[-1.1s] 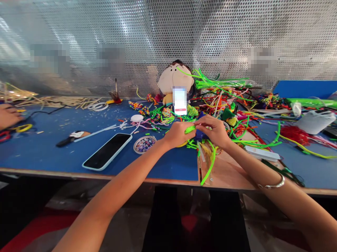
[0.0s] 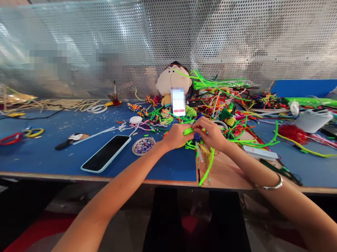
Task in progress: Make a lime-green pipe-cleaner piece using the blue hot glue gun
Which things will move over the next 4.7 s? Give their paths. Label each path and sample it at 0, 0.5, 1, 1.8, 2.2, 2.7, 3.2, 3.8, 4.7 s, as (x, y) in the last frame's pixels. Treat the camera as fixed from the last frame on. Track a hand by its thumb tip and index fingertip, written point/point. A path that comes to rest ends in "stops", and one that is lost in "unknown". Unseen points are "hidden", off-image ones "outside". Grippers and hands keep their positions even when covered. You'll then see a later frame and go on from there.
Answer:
left hand: (193, 133)/(192, 135) (195, 133)/(196, 131) (199, 133)/(199, 118) (196, 129)/(198, 125) (197, 130)/(198, 126) (197, 129)/(197, 124) (197, 129)/(197, 125) (196, 129)/(197, 125) (197, 129)/(195, 127)
right hand: (196, 128)/(195, 131) (197, 124)/(196, 129) (195, 128)/(192, 125) (195, 127)/(196, 126) (198, 123)/(197, 125) (197, 124)/(196, 127) (204, 118)/(204, 123) (208, 126)/(203, 124) (198, 124)/(197, 128)

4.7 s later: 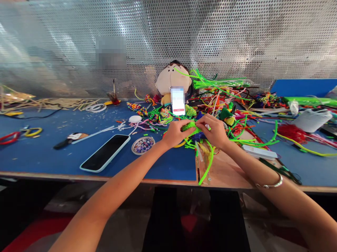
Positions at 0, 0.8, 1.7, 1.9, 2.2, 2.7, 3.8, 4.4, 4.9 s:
left hand: (197, 128)/(194, 126) (195, 127)/(194, 124) (197, 130)/(197, 126) (197, 131)/(197, 128) (198, 130)/(194, 132) (197, 130)/(197, 127) (196, 126)/(192, 123) (195, 123)/(190, 122) (194, 121)/(188, 122)
right hand: (198, 123)/(196, 127) (211, 118)/(207, 121) (195, 125)/(193, 126) (195, 125)/(195, 128) (196, 123)/(196, 125) (210, 113)/(213, 120) (197, 125)/(192, 123) (197, 123)/(194, 121) (197, 122)/(195, 121)

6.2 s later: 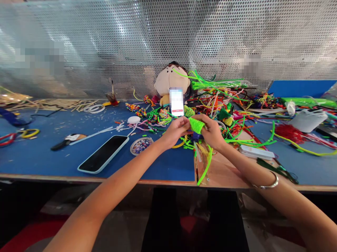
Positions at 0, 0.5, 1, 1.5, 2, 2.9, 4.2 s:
lime-green pipe-cleaner piece: (196, 126) (196, 128) (198, 123) (187, 150) (185, 153) stops
left hand: (193, 121)/(189, 124) (192, 123)/(190, 122) (191, 127)/(188, 126) (184, 121)/(184, 124) (185, 122)/(185, 125) stops
right hand: (197, 126)/(190, 119) (195, 125)/(199, 121) (191, 128)/(198, 124) (191, 153)/(190, 153) (193, 156)/(189, 158) (192, 156)/(188, 158) (189, 155)/(186, 157)

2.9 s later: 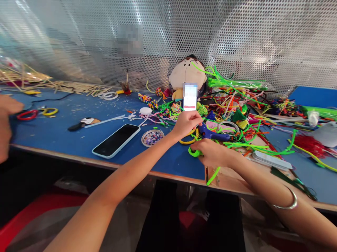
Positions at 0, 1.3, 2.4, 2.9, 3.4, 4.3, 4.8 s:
lime-green pipe-cleaner piece: (195, 152) (195, 150) (208, 125) (195, 148) (195, 150) stops
left hand: (202, 120)/(201, 124) (202, 121)/(201, 124) (206, 122)/(205, 120) (190, 153)/(190, 144) (190, 154)/(191, 147) (189, 156)/(190, 148) (187, 155)/(189, 147)
right hand: (204, 156)/(199, 158) (200, 154)/(197, 155) (204, 132)/(204, 129) (197, 157)/(204, 156) (197, 156)/(200, 157) (197, 158)/(206, 159) (196, 158)/(205, 159)

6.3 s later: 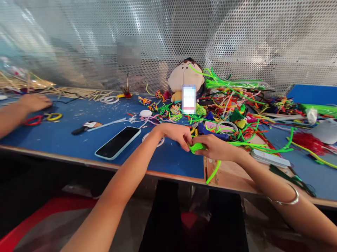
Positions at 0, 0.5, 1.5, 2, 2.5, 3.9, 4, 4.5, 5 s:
lime-green pipe-cleaner piece: (196, 148) (197, 148) (195, 146) (195, 146) (195, 146) (208, 124) (210, 121) (207, 117) (205, 119)
left hand: (189, 153)/(189, 153) (190, 156)/(182, 151) (192, 154)/(180, 149) (192, 153)/(180, 148) (193, 150)/(186, 149) (214, 127)/(213, 130) (215, 126)/(215, 125) (204, 117)/(203, 115) (204, 127)/(205, 113)
right hand: (196, 153)/(191, 151) (195, 153)/(189, 151) (195, 149)/(189, 144) (195, 149)/(189, 144) (193, 144)/(192, 141) (209, 120)/(208, 120) (212, 118)/(212, 118) (209, 121)/(215, 123) (208, 125)/(210, 126)

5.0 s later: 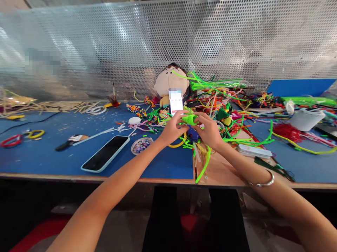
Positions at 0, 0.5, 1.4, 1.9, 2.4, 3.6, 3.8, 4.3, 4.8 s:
lime-green pipe-cleaner piece: (190, 120) (188, 122) (173, 110) (176, 113) (177, 116) stops
left hand: (190, 128)/(190, 114) (192, 129)/(187, 117) (178, 116)/(173, 108) (181, 119)/(177, 111) (181, 123)/(179, 114) (184, 124)/(180, 115) (184, 124)/(179, 114) (185, 123)/(176, 114) (185, 123)/(175, 113)
right hand: (193, 126)/(194, 127) (196, 125)/(194, 121) (202, 127)/(200, 124) (195, 124)/(200, 121) (197, 128)/(203, 129) (200, 128)/(206, 130) (200, 128)/(206, 130) (201, 128)/(208, 130) (203, 130)/(207, 130)

